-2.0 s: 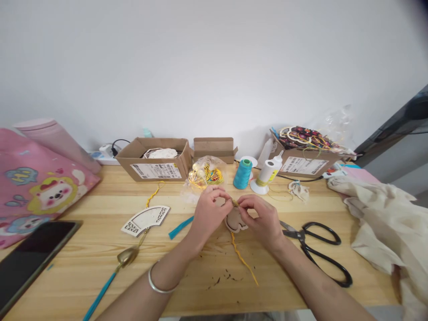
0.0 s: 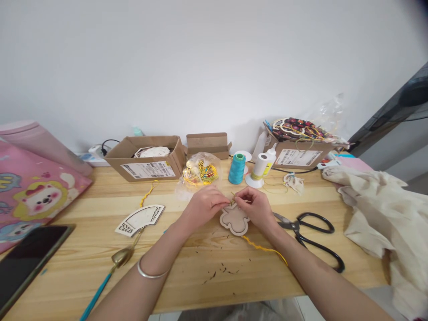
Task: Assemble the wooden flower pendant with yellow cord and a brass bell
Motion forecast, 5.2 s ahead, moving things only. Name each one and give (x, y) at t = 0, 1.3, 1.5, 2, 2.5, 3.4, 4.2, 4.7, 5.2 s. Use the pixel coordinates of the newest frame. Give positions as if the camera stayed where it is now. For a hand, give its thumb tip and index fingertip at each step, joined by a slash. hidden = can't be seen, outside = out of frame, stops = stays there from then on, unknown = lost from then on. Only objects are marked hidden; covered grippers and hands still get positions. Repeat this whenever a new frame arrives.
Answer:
wooden flower pendant with yellow cord: (235, 221) (239, 225) (240, 226) (240, 226) (246, 222) (243, 227) (243, 236) (240, 232) (232, 238)
left hand: (229, 203)/(231, 205) (229, 210)/(235, 215) (229, 212)/(235, 215) (234, 210)/(241, 206) (242, 213)/(244, 209) (238, 204)/(245, 209) (246, 215)/(245, 221) (244, 213)/(245, 216) (234, 196)/(238, 205)
right hand: (235, 198)/(236, 199) (237, 196)/(238, 199) (237, 196)/(238, 198) (237, 194)/(240, 196) (243, 183)/(247, 185) (244, 182)/(246, 185) (237, 188)/(241, 190) (236, 189)/(241, 192) (231, 201)/(229, 202)

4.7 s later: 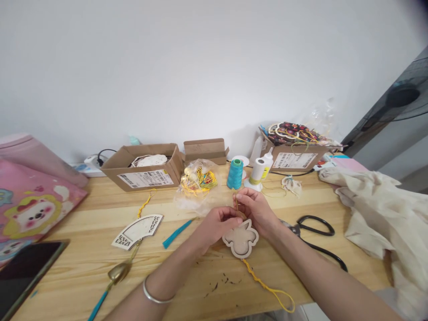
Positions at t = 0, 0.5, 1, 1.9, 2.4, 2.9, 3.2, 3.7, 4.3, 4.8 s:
wooden flower pendant with yellow cord: (241, 240) (233, 247) (233, 247) (234, 244) (233, 247) (232, 249) (232, 249) (232, 243) (234, 242) (235, 239)
left hand: (245, 219)/(245, 222) (233, 203)/(238, 212) (226, 198)/(230, 204) (227, 200)/(233, 204) (228, 202)/(230, 212) (227, 201)/(230, 207) (229, 204)/(229, 207) (198, 183)/(206, 187) (215, 190)/(219, 197) (211, 195)/(213, 192)
right hand: (236, 196)/(240, 199) (231, 208)/(229, 209) (228, 208)/(228, 215) (228, 206)/(227, 209) (226, 209)/(228, 214) (226, 211)/(227, 215) (226, 211)/(227, 215) (229, 206)/(229, 208) (229, 203)/(230, 207) (231, 201)/(231, 205)

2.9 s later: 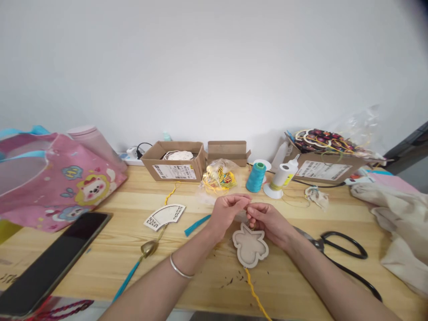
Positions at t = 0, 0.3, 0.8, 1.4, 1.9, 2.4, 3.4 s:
wooden flower pendant with yellow cord: (251, 247) (251, 246) (250, 241) (253, 241) (253, 238) stops
left hand: (249, 200)/(251, 206) (251, 203)/(250, 206) (222, 179)/(229, 184) (237, 188)/(240, 196) (232, 193)/(232, 191) (218, 182)/(217, 178) (219, 174)/(226, 173)
right hand: (247, 210)/(247, 214) (247, 210)/(247, 214) (250, 205)/(249, 207) stops

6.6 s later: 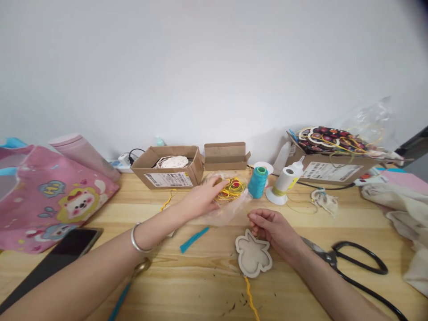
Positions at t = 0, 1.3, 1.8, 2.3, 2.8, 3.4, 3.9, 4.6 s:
left hand: (215, 202)/(230, 182) (228, 198)/(229, 203) (222, 191)/(228, 185) (221, 227)/(232, 223) (211, 207)/(211, 191) (231, 208)/(234, 201) (255, 217)/(256, 209) (261, 220)/(262, 222)
right hand: (250, 216)/(250, 218) (250, 216)/(249, 219) (250, 217)/(249, 220) (245, 226)/(240, 227) (244, 230)/(239, 233) (250, 214)/(250, 217) (256, 217)/(250, 218) (298, 179)/(302, 169)

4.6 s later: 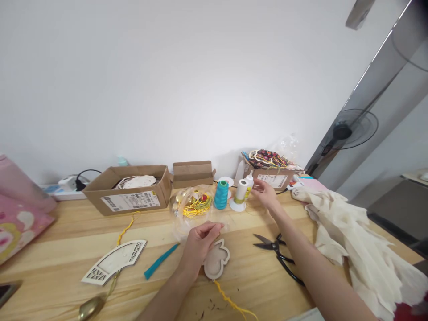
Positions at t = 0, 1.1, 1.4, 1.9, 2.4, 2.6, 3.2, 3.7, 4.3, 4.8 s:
white glue bottle with yellow label: (249, 185) (238, 193) (240, 197) (242, 199) (245, 200) (246, 200) (248, 199) (248, 198) (234, 192) (228, 194)
left hand: (223, 224)/(225, 227) (216, 221)/(222, 222) (218, 226)/(221, 220) (223, 227)/(227, 226) (226, 231)/(231, 232) (227, 233)/(231, 233) (227, 234)/(231, 233) (227, 233)/(231, 234) (222, 229)/(226, 228) (219, 228)/(223, 227)
right hand: (251, 189)/(253, 181) (240, 195)/(235, 182) (244, 201)/(246, 184) (249, 192)/(239, 191) (242, 204)/(243, 196) (241, 205)/(246, 194) (244, 201)/(247, 192) (245, 197)/(247, 192) (229, 197)/(234, 185) (223, 195)/(228, 188)

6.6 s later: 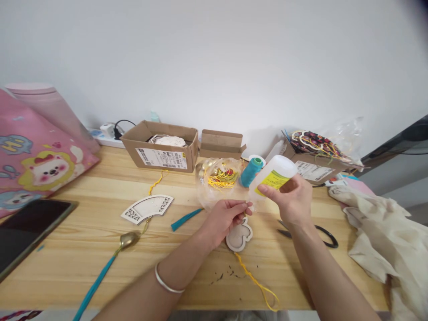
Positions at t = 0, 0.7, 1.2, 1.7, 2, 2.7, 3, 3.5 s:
white glue bottle with yellow label: (273, 177) (275, 176) (276, 176) (294, 172) (324, 166) (300, 184) stops
right hand: (257, 187)/(264, 169) (259, 187)/(266, 168) (260, 186)/(268, 166) (284, 173)/(291, 158) (338, 158)/(317, 154) (289, 188)/(283, 192) (290, 191)/(277, 191) (253, 192)/(243, 186)

